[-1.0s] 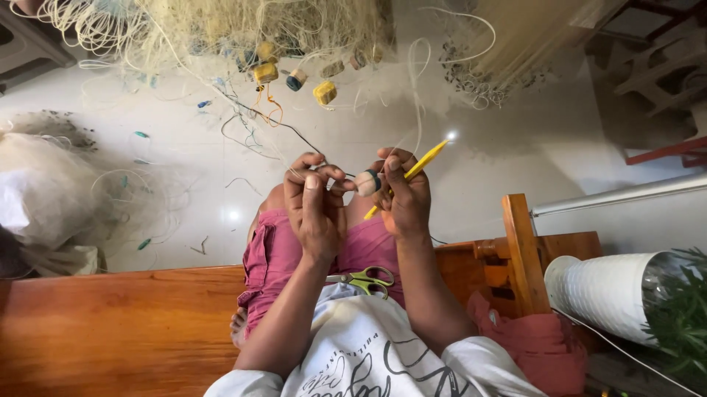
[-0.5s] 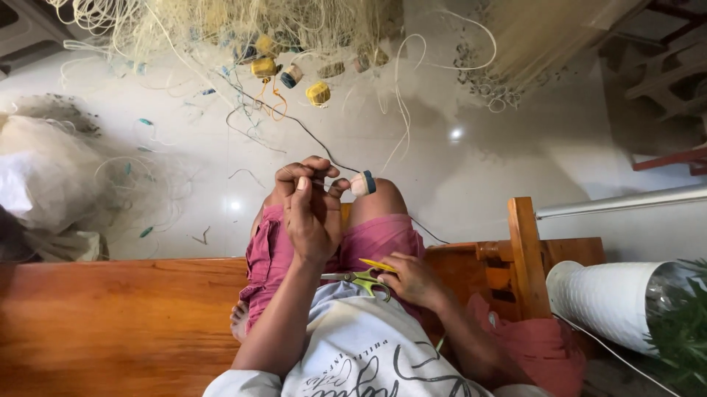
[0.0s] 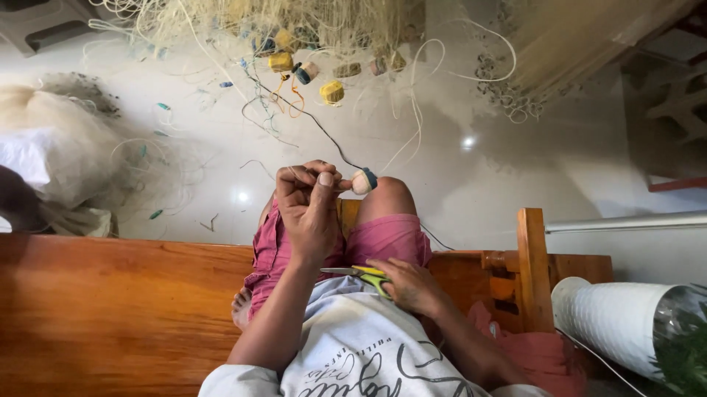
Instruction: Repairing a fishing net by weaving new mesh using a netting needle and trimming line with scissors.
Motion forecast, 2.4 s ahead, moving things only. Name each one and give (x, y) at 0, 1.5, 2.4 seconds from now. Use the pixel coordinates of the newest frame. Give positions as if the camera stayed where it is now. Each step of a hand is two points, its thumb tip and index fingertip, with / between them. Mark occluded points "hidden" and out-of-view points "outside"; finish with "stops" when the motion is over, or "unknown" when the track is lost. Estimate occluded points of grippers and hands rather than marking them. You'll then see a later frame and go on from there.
yellow netting needle: (379, 273) (430, 230) (373, 276)
green-handled scissors: (365, 276) (405, 203) (358, 281)
beige and teal net float on line: (363, 182) (380, 182) (341, 175)
left hand: (325, 176)/(311, 181) (353, 192)/(335, 196) (308, 179)/(289, 180)
right hand: (384, 287)/(369, 264) (427, 222)/(419, 189) (377, 288)/(366, 276)

